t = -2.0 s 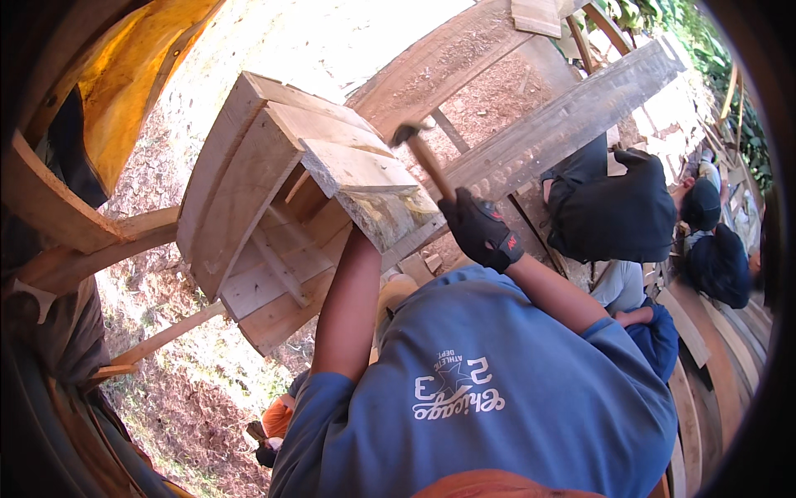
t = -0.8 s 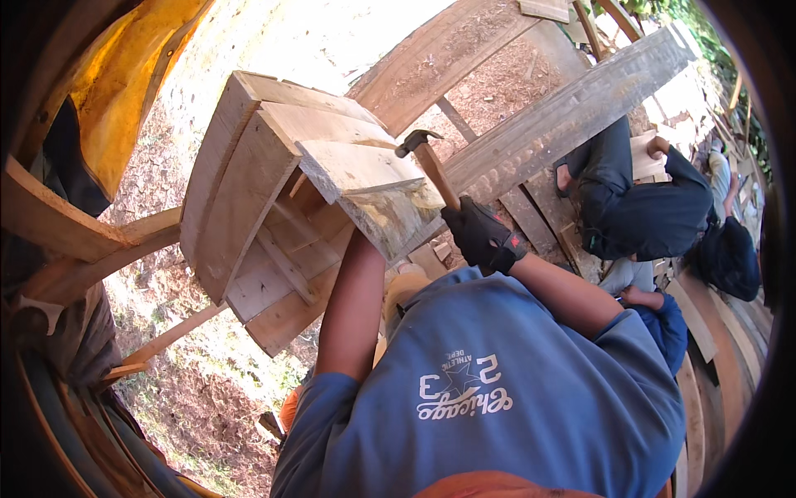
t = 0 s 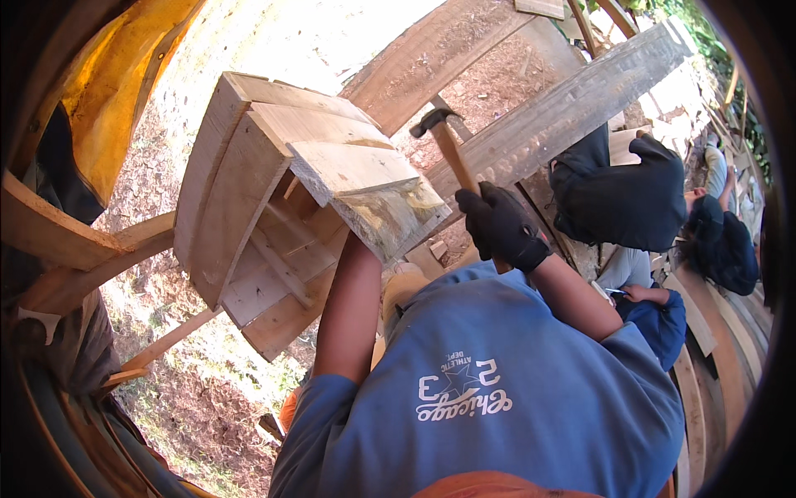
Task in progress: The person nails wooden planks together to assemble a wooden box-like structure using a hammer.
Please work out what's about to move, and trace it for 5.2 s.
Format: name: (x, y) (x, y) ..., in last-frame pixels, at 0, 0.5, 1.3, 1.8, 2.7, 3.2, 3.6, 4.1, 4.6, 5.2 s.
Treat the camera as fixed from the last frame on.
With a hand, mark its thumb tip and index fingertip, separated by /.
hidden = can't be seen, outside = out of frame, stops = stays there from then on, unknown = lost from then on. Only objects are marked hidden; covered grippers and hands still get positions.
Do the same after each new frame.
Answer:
claw hammer with wooden handle: (458, 166) (479, 140) (489, 161) (521, 220) (379, 224) (383, 258) (375, 256) (382, 228) (393, 262) (522, 198)
right hand: (460, 191)/(468, 208) (462, 174)/(465, 193) (490, 188)/(490, 207) (522, 250)/(524, 255) (386, 257)/(396, 255) (404, 279)/(408, 267) (394, 272)/(397, 262) (385, 264)/(387, 246) (409, 289)/(415, 273) (524, 231)/(536, 222)

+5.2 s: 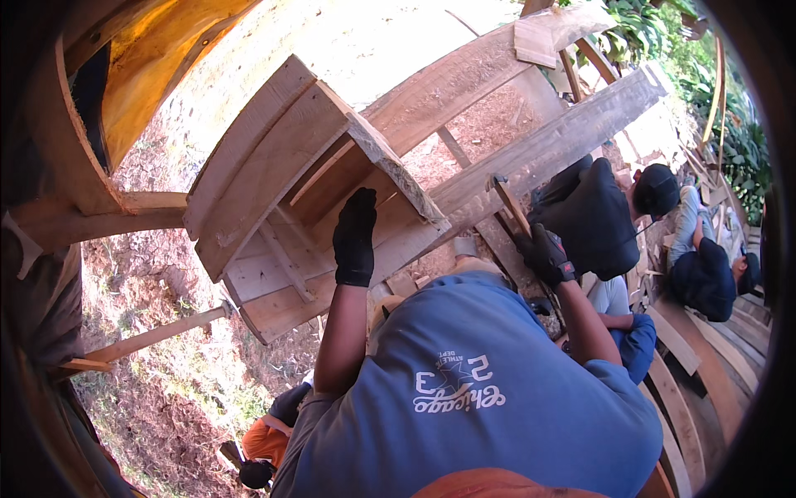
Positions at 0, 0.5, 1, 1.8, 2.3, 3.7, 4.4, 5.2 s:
claw hammer with wooden handle: (515, 212) (469, 161) (445, 193) (476, 148) (465, 158) (453, 187) (513, 140) (514, 142)
right hand: (517, 239)/(526, 234) (471, 192)/(473, 206) (459, 209)/(461, 221) (469, 191)/(476, 188) (460, 199)/(470, 197) (456, 212)/(460, 213) (501, 166)/(494, 184) (491, 166)/(481, 187)

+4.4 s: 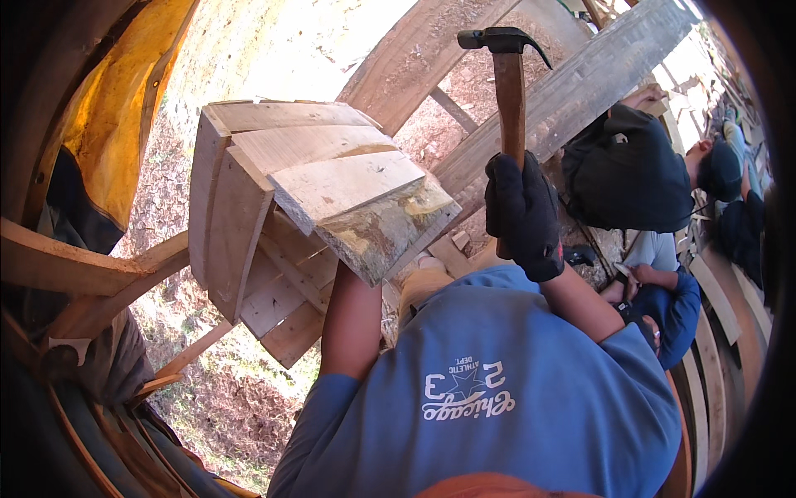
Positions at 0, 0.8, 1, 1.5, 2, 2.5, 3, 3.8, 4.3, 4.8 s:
claw hammer with wooden handle: (511, 118) (513, 120) (446, 169) (482, 133) (459, 164) (486, 138) (551, 179) (501, 202) stops
right hand: (495, 162)/(492, 179) (482, 164)/(477, 185) (453, 192)/(465, 217) (459, 174)/(463, 197) (463, 183)/(467, 208) (454, 186)/(458, 205) (545, 209)/(531, 227) (509, 223)/(502, 244) (506, 224)/(501, 247) (518, 224)/(509, 247)

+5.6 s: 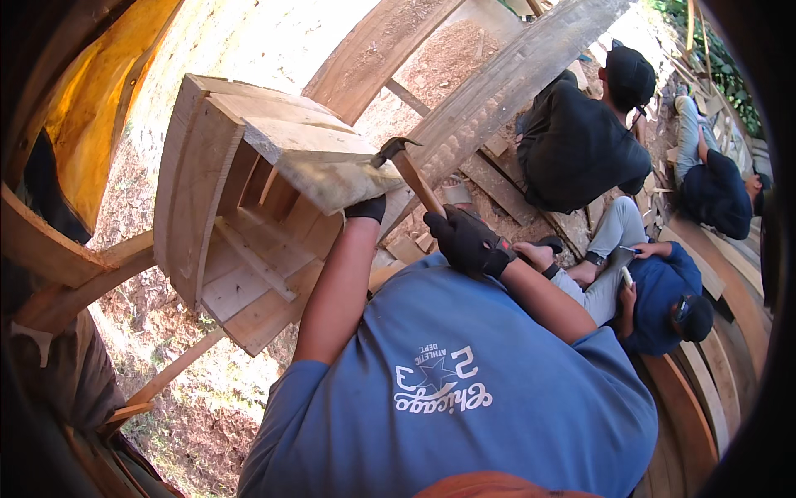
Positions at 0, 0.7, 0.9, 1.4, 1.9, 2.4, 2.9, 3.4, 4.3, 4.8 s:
claw hammer with wooden handle: (420, 189) (449, 154) (459, 145) (501, 117) (522, 140) (489, 189) (419, 119) (415, 117) (439, 109) (484, 95)
left hand: (339, 159)/(344, 143) (340, 165)/(344, 152) (340, 170)/(343, 157) (340, 166)/(344, 154) (361, 179)/(353, 166) (358, 232)/(361, 220) (347, 241)/(351, 227) (356, 197)/(343, 173) (356, 284)/(359, 270) (347, 304)/(341, 304)
right hand: (434, 205)/(446, 222) (456, 183)/(459, 208) (471, 174)/(471, 201) (486, 152)/(480, 179) (526, 163)/(523, 186) (494, 215)/(506, 226) (438, 142)/(432, 161) (426, 126)/(424, 152) (442, 129)/(451, 147) (477, 124)/(494, 123)

